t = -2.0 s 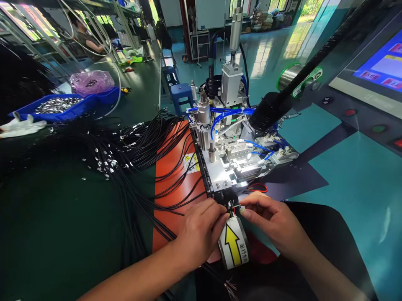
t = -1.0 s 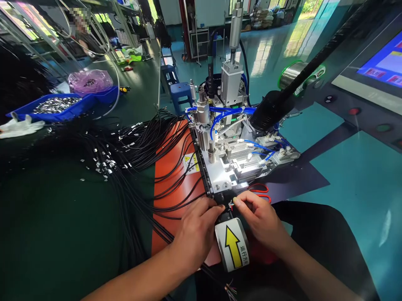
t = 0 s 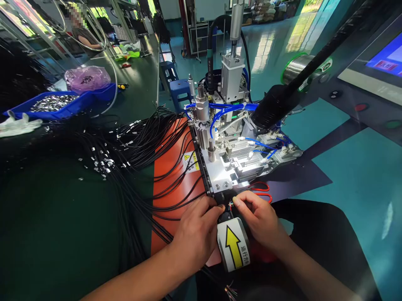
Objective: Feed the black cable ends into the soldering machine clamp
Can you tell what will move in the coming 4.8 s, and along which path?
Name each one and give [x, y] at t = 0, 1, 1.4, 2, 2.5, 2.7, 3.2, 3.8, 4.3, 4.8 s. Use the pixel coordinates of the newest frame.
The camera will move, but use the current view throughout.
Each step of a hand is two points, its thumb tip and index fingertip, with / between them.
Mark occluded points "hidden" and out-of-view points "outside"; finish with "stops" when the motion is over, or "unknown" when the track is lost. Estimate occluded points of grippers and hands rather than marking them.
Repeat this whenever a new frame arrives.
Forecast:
left hand: [214, 217]/[226, 213] [215, 217]/[226, 212] [216, 218]/[226, 211] [216, 218]/[227, 210] [217, 218]/[226, 212] [218, 219]/[226, 213] [220, 219]/[227, 213] [220, 219]/[228, 214] [221, 219]/[227, 212] [211, 215]/[216, 221]
right hand: [235, 198]/[237, 209] [235, 198]/[236, 209] [235, 199]/[235, 208] [235, 198]/[236, 208] [232, 211]/[235, 220] [235, 207]/[236, 217] [238, 204]/[238, 213] [237, 202]/[231, 204] [236, 200]/[234, 207] [235, 199]/[236, 209]

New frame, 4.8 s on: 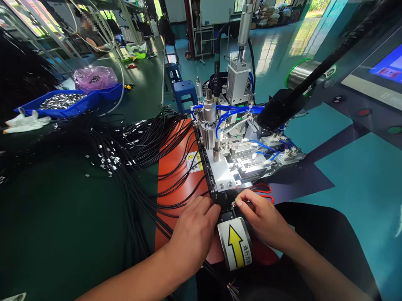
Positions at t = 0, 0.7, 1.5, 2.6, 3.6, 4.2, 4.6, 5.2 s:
black cable: [173, 217] [171, 216] [181, 207] stops
left hand: [215, 214]/[219, 220] [216, 214]/[217, 218] [201, 242]/[213, 222] [234, 227]/[235, 228] [230, 218]/[227, 227] [229, 218]/[225, 224] [228, 218]/[226, 226] [229, 219]/[227, 227]
right hand: [238, 199]/[238, 209] [238, 199]/[239, 210] [217, 285]/[212, 279] [246, 229]/[244, 230] [248, 224]/[241, 210] [241, 215]/[240, 218] [238, 216]/[236, 220] [241, 204]/[242, 216]

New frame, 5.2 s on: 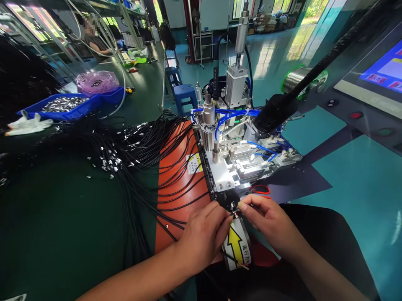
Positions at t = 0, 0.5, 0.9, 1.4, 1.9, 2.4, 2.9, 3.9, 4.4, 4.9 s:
left hand: [228, 219]/[227, 227] [227, 216]/[228, 218] [223, 214]/[231, 211] [219, 213]/[228, 211] [218, 213]/[227, 211] [216, 213]/[226, 211] [216, 214]/[226, 211] [218, 218]/[228, 212] [221, 222]/[230, 213] [223, 220]/[230, 215]
right hand: [240, 204]/[241, 216] [239, 202]/[240, 213] [238, 199]/[239, 209] [237, 199]/[238, 208] [237, 199]/[238, 209] [237, 199]/[239, 209] [237, 198]/[239, 209] [237, 199]/[237, 208] [235, 209]/[236, 218] [239, 205]/[240, 213]

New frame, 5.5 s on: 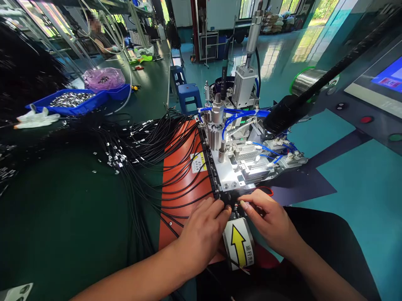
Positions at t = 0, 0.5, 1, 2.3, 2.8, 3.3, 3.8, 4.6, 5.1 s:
black cable: [180, 217] [180, 216] [179, 216] [186, 204] stops
left hand: [227, 218]/[231, 218] [223, 218]/[230, 212] [216, 229]/[223, 216] [231, 217]/[234, 220] [230, 217]/[232, 221] [229, 218]/[231, 221] [229, 216]/[230, 220] [229, 217]/[232, 223] [230, 218]/[233, 223]
right hand: [244, 203]/[238, 204] [243, 202]/[241, 207] [250, 216]/[249, 223] [252, 221]/[248, 209] [251, 224]/[244, 209] [246, 219]/[244, 222] [245, 217]/[241, 219] [248, 205]/[245, 214] [247, 204]/[243, 216]

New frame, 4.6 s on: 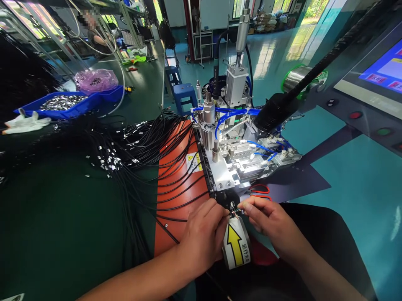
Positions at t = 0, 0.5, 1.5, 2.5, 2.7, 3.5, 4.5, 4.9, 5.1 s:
left hand: [225, 216]/[227, 222] [225, 217]/[228, 222] [226, 216]/[229, 217] [217, 213]/[229, 209] stops
right hand: [243, 204]/[240, 213] [241, 203]/[238, 215] [240, 202]/[240, 213] [236, 197]/[238, 208] stops

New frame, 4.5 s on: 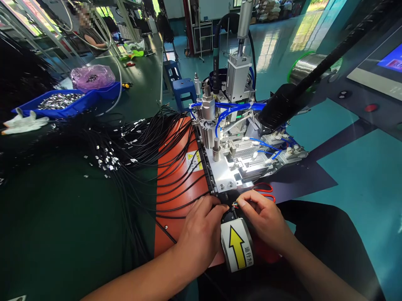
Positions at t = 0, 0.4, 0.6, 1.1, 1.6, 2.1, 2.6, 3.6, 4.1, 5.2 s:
left hand: [216, 216]/[229, 212] [217, 216]/[229, 211] [216, 215]/[230, 211] [216, 216]/[230, 211] [218, 216]/[230, 212] [221, 216]/[230, 212] [221, 216]/[231, 212] [222, 218]/[232, 214] [222, 216]/[231, 213] [209, 242]/[220, 214]
right hand: [240, 200]/[240, 208] [239, 199]/[239, 208] [239, 198]/[240, 208] [239, 199]/[241, 209] [238, 199]/[240, 209] [237, 207]/[240, 216] [240, 204]/[242, 213] [239, 199]/[236, 205] [242, 201]/[238, 205] [227, 299]/outside

